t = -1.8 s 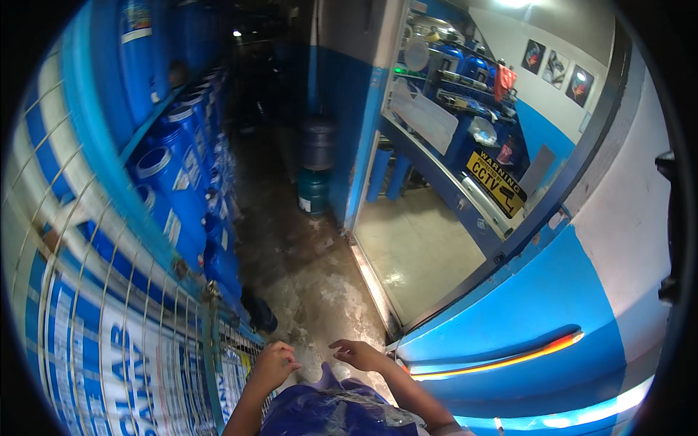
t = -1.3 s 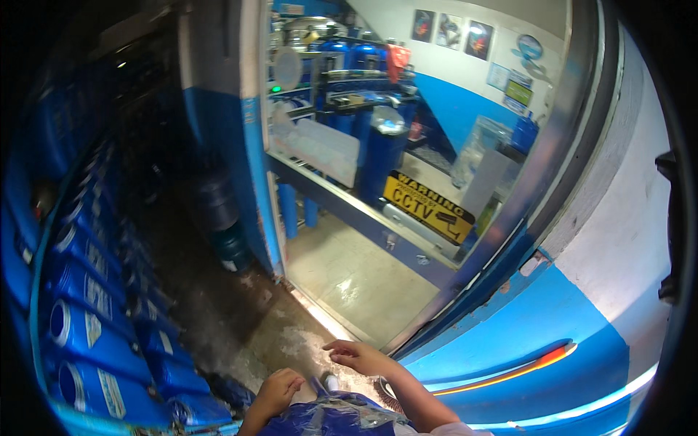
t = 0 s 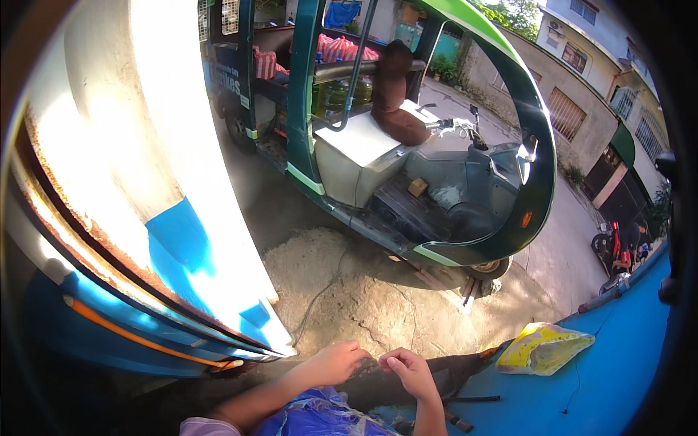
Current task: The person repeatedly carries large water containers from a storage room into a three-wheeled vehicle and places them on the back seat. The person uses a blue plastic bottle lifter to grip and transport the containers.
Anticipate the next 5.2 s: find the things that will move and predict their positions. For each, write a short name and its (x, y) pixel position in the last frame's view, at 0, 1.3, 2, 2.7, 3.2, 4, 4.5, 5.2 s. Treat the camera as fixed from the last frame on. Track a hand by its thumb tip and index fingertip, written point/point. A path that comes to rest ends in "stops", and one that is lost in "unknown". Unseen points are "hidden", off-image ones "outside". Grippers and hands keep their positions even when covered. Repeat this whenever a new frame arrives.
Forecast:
black rubber strap: hidden hidden hidden (274, 132) (277, 118) (289, 110) (300, 103) (307, 96)
left hand: (359, 370)/(364, 358) (279, 143)/(276, 145) (260, 90)/(261, 90) (274, 90)/(275, 89) (278, 93)/(278, 95) (286, 98)/(289, 101) (288, 98)/(291, 101) (319, 112)/(319, 117)
right hand: (385, 359)/(380, 360) (285, 123)/(281, 123) (280, 81)/(281, 81) (278, 132)/(280, 133) (281, 117)/(283, 119) (292, 122)/(290, 122) (310, 106)/(313, 108) (316, 91)/(317, 90)

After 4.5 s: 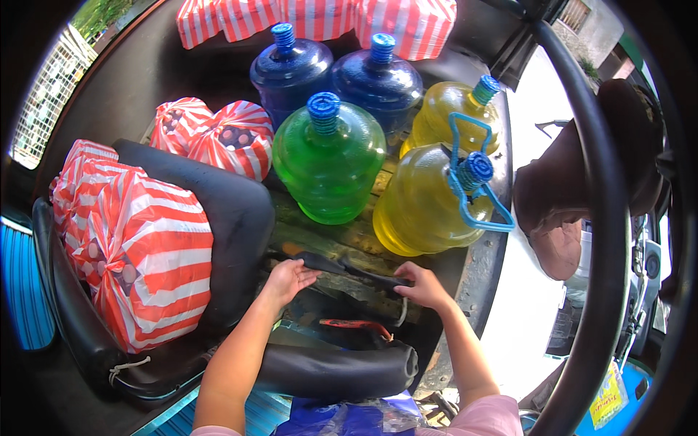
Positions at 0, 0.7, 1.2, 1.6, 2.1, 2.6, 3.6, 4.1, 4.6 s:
black rubber strap: (349, 269) (379, 276) (379, 294) (370, 295) (384, 288) (384, 289) (387, 294) (412, 301) (435, 302)
left hand: (300, 260)/(311, 261) (431, 299)/(427, 299) (425, 296)/(426, 303) (410, 300)/(408, 300) (380, 304)/(372, 301) (375, 309)/(373, 308) (365, 286)/(360, 278) (395, 304)/(399, 296) (419, 316)/(410, 312)
right hand: (397, 290)/(399, 277) (434, 302)/(431, 285) (432, 329)/(430, 316) (439, 301)/(439, 295) (478, 306)/(472, 301) (494, 305)/(491, 303) (493, 310)/(497, 303) (499, 303)/(502, 294) (477, 274)/(489, 271)

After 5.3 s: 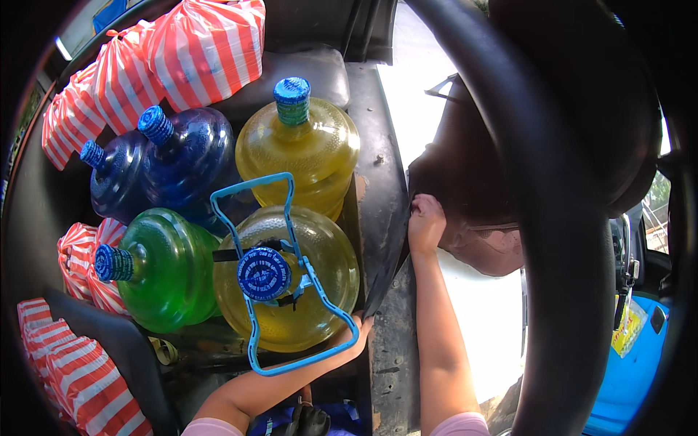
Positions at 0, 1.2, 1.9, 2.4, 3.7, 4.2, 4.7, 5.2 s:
black rubber strap: (377, 294) (348, 370) (362, 326) (364, 320) (379, 251) (377, 242) stops
left hand: (368, 321)/(361, 326) (262, 385)/(262, 349) (279, 389)/(262, 386) (273, 385)/(255, 385) (299, 373)/(300, 369) (302, 365)/(302, 362) stops
right hand: (419, 207)/(416, 205) (472, 323)/(478, 324) (427, 259)/(427, 253) (417, 270)/(416, 267) (398, 154)/(398, 154) (395, 158)/(392, 155) (395, 156)/(394, 154) (392, 149)/(393, 150)

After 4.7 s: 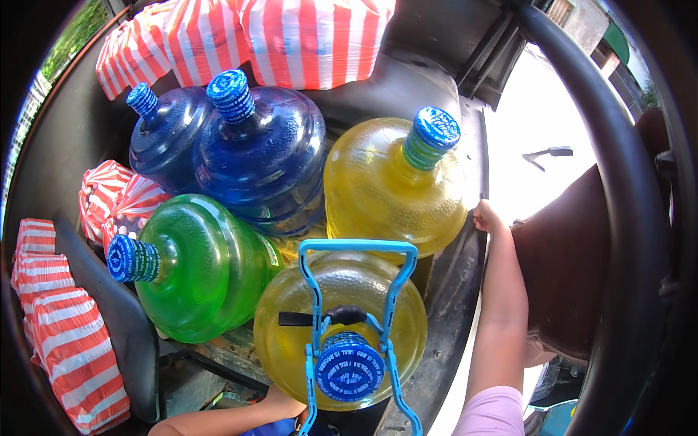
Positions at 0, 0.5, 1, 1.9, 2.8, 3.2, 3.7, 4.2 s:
black rubber strap: (437, 305) (436, 305) (436, 303) (436, 300) (433, 297) (431, 292) (443, 248) (281, 388)
left hand: (311, 396)/(312, 391) (313, 392)/(312, 387) (312, 391)/(312, 387) (313, 401)/(311, 396) (324, 400)/(324, 392) (335, 377)/(336, 368) (312, 368)/(315, 358) (332, 434)/(344, 418)
right hand: (475, 213)/(475, 210) (474, 204)/(475, 206) (471, 195)/(473, 207) (473, 202)/(469, 214) (480, 191)/(483, 193) (451, 247)/(465, 226) (409, 284)/(426, 264) (417, 333)/(422, 322)

